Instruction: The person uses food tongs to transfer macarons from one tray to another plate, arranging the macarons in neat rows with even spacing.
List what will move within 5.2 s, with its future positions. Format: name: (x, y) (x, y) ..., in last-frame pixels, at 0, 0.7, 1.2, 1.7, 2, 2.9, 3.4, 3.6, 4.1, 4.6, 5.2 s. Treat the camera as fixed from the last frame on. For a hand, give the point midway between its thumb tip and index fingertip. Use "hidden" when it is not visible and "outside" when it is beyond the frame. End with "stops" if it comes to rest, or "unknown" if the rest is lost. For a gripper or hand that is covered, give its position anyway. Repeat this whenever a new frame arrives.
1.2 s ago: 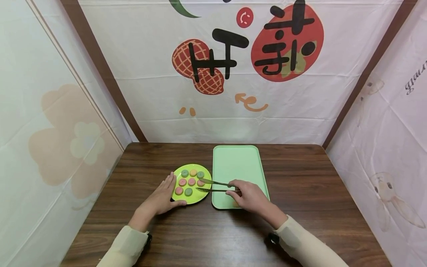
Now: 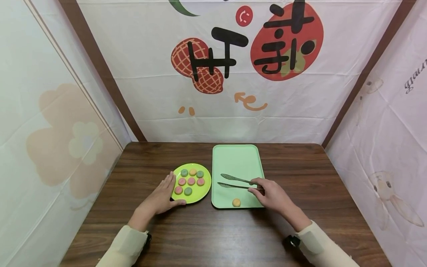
dark metal food tongs: (243, 184) (249, 190) (253, 197) (256, 198) (256, 199) (257, 199) (258, 199) (257, 198) (255, 197) (258, 198) (254, 196)
yellow macaron: (236, 202) (236, 202) (236, 202) (236, 202) (237, 201) (237, 199) (236, 198) (236, 197) (235, 196) (235, 197) (232, 194)
right hand: (240, 187) (248, 193) (251, 198) (254, 200) (255, 201) (256, 200) (257, 200) (256, 199) (255, 198) (256, 199) (254, 197)

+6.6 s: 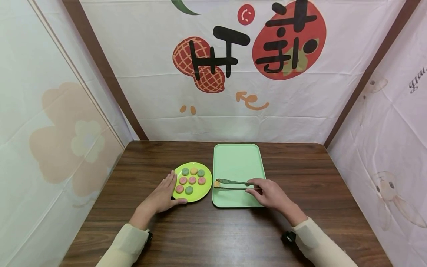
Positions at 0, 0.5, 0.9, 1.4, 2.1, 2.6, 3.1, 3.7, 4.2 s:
dark metal food tongs: (239, 186) (231, 186) (226, 186) (222, 187) (219, 186) (218, 186) (218, 185) (218, 185) (226, 182)
yellow macaron: (217, 184) (209, 186) (205, 186) (201, 188) stops
right hand: (237, 188) (230, 188) (225, 188) (220, 188) (216, 186) (215, 186) (215, 186) (216, 186) (224, 185)

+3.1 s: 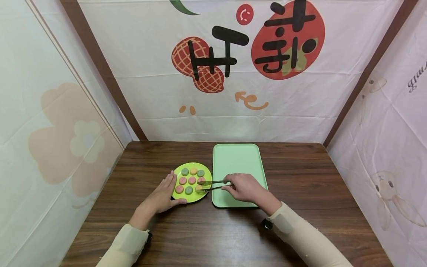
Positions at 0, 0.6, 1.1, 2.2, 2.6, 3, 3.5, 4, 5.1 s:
dark metal food tongs: (218, 185) (218, 185) (225, 182) (255, 175) (266, 173) (276, 172) (284, 173) (284, 173) hidden
right hand: (214, 186) (215, 186) (224, 185) (253, 180) (263, 180) (272, 178) (280, 176) (279, 177) unknown

